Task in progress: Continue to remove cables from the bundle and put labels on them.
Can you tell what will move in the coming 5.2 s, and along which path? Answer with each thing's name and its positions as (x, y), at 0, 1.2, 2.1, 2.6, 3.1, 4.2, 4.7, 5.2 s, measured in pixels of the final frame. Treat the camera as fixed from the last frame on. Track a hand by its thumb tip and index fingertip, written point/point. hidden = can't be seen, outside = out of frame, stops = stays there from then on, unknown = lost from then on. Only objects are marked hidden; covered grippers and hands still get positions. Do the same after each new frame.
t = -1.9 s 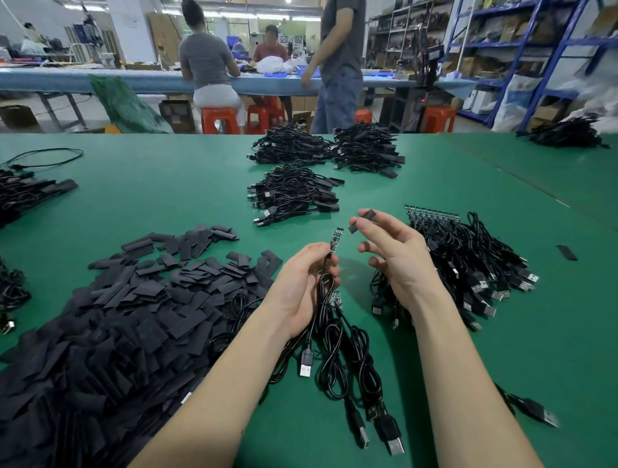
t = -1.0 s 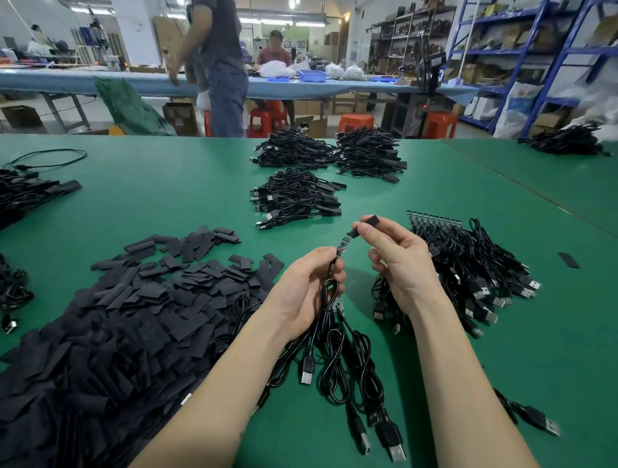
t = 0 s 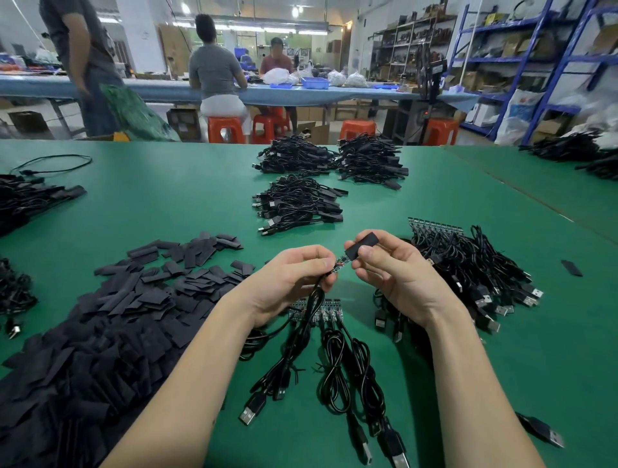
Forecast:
black coiled USB cable: (308, 318) (316, 313) (316, 307) (315, 305) (330, 268) (306, 225) stops
black coiled USB cable: (368, 382) (368, 382) (368, 382) (368, 382) (368, 382) (368, 382) (361, 374) (358, 372)
flat black label sleeve: (361, 246) (361, 243) (341, 241) (338, 243) (371, 229) (340, 223) stops
left hand: (340, 266)/(336, 268) (342, 268)/(344, 261) (335, 264)/(328, 257) (332, 260)/(326, 255) (341, 274)/(339, 260) (322, 247)/(316, 250) (332, 283)/(328, 282) (335, 280)/(335, 278)
right hand: (360, 252)/(357, 238) (359, 244)/(353, 240) (338, 244)/(340, 227) (334, 245)/(338, 232) (372, 224)/(377, 219) (333, 273)/(335, 280) (329, 281)/(335, 282) (333, 275)/(335, 277)

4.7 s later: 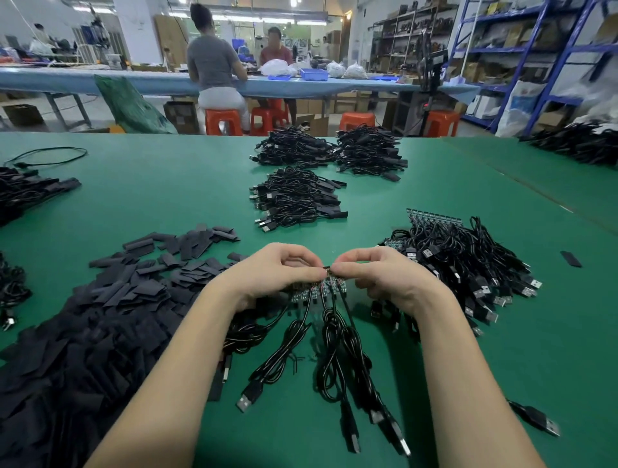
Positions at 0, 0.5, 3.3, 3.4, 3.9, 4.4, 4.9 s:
black coiled USB cable: (358, 365) (355, 363) (343, 324) (341, 327) (328, 329) (329, 328) (323, 330)
flat black label sleeve: hidden hidden (312, 207) (325, 205) (364, 223) (362, 220) (356, 234)
left hand: (329, 275)/(325, 273) (332, 271)/(332, 269) (342, 258)/(335, 255) (342, 253)/(337, 250) (335, 246)/(336, 245) (342, 259)/(344, 258) (335, 272)/(335, 270)
right hand: (327, 272)/(332, 274) (330, 266)/(332, 269) (290, 205)/(299, 210) (324, 212)/(335, 215) (359, 217)/(355, 211) (356, 216)/(356, 213) (349, 233)/(348, 224)

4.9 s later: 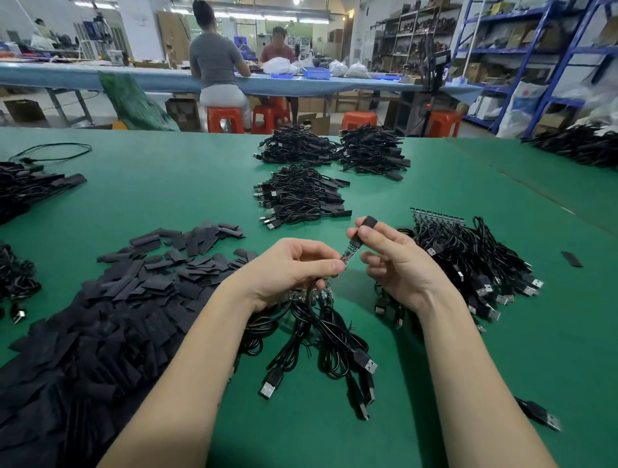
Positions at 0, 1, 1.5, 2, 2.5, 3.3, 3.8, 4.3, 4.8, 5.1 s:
black coiled USB cable: (330, 325) (330, 315) (326, 316) (329, 315) (328, 317) (330, 309) (329, 309) (347, 288) (326, 228) (324, 185)
flat black label sleeve: (363, 232) (363, 234) (363, 234) (370, 232) (368, 236) (358, 228) (356, 229) (377, 223) (380, 183) (359, 184)
left hand: (341, 269)/(342, 267) (340, 258)/(338, 249) (343, 257)/(343, 248) (348, 254)/(347, 246) (349, 255)/(351, 247) (348, 246)/(345, 239) (345, 247)/(341, 242) (359, 258)/(346, 250) (334, 225)/(332, 208) (323, 186)/(321, 171)
right hand: (357, 231)/(355, 222) (359, 235)/(352, 227) (360, 238)/(353, 228) (363, 232)/(357, 228) (361, 241)/(352, 234) (357, 225)/(355, 215) (353, 227)/(353, 215) (373, 217)/(376, 209) (371, 216)/(375, 215) (337, 249)/(338, 248)

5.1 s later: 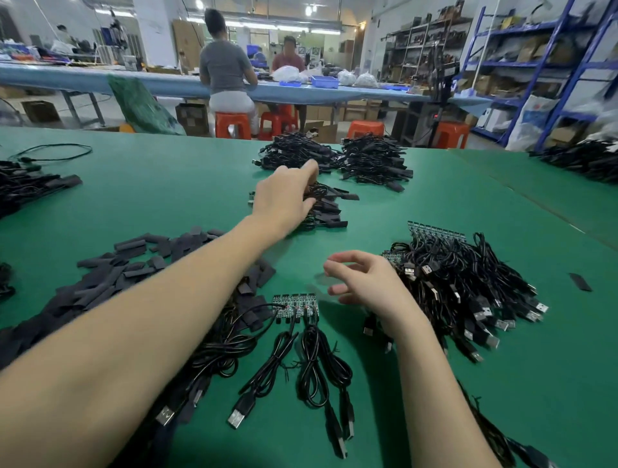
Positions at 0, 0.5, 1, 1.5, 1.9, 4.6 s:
black coiled USB cable: (315, 195) (308, 216) (297, 224) (297, 224) hidden hidden
black coiled USB cable: (336, 368) (336, 368) (340, 369) (338, 360) (334, 359) (344, 328)
black coiled USB cable: (313, 377) (313, 377) (319, 378) (321, 380) (324, 380) (342, 353)
bundle of USB cables on circuit board strip: (281, 343) (281, 343) (279, 345) (272, 342) (273, 341) (258, 353)
flat black label sleeve: (349, 196) (334, 216) (334, 216) (334, 216) hidden hidden
left hand: (315, 195)/(313, 180) (305, 224)/(299, 210) (315, 273)/(305, 274) (315, 281)/(309, 275) (318, 280)/(320, 275) (324, 265)/(323, 261)
right hand: (325, 263)/(327, 262) (313, 280)/(317, 283) (312, 306)/(320, 302) (312, 267)/(313, 274) (316, 262)/(313, 269) (301, 241)/(307, 243)

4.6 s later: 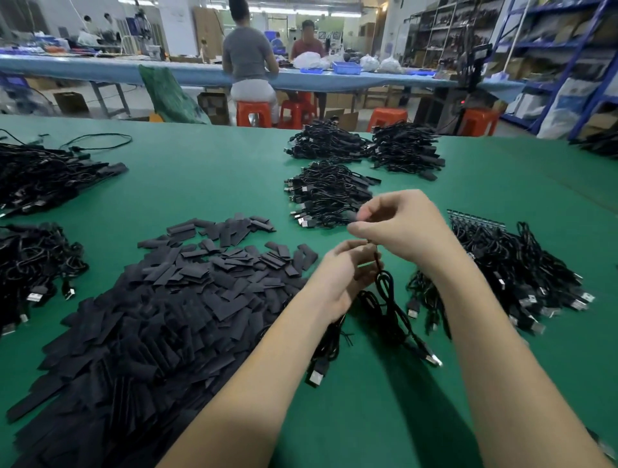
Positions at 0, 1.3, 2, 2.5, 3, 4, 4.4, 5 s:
black coiled USB cable: (393, 309) (375, 307) (376, 308) (377, 308) (372, 304) (374, 303) (374, 294) (378, 243)
flat black label sleeve: (360, 218) (411, 220) (403, 239) (393, 237) (401, 234) (394, 235) (388, 224) (424, 204)
left hand: (368, 250)/(368, 246) (376, 246)/(379, 245) (372, 266)/(375, 265) (374, 253)/(372, 249) (376, 255)/(374, 249) (383, 253)/(380, 244) (385, 240)/(377, 235) (394, 252)/(384, 238)
right hand: (352, 226)/(358, 228) (409, 224)/(413, 212) (397, 250)/(400, 231) (389, 247)/(392, 232) (400, 236)/(398, 230) (391, 239)/(382, 232) (393, 219)/(393, 207) (433, 195)/(437, 187)

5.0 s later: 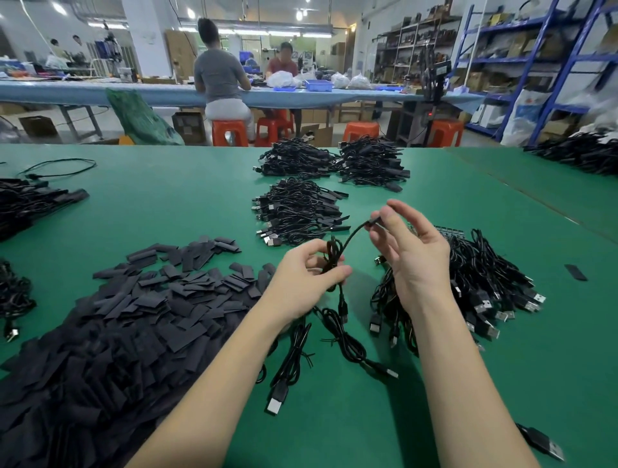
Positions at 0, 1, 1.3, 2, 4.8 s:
black coiled USB cable: (334, 261) (304, 231) (304, 231) (304, 231) hidden
black coiled USB cable: (350, 345) (350, 345) (350, 345) (346, 346) (328, 327)
bundle of USB cables on circuit board strip: (294, 341) (294, 341) (280, 342) (288, 332) (309, 350)
flat black label sleeve: (379, 219) (339, 229) (339, 229) (339, 229) hidden
left hand: (351, 268)/(342, 255) (305, 226)/(304, 224) (313, 265)/(316, 268) (326, 270)/(323, 265) (332, 267)/(336, 264)
right hand: (383, 211)/(386, 203) (336, 258)/(336, 258) (312, 313)/(309, 298) (319, 265)/(325, 267) (304, 234)/(313, 242)

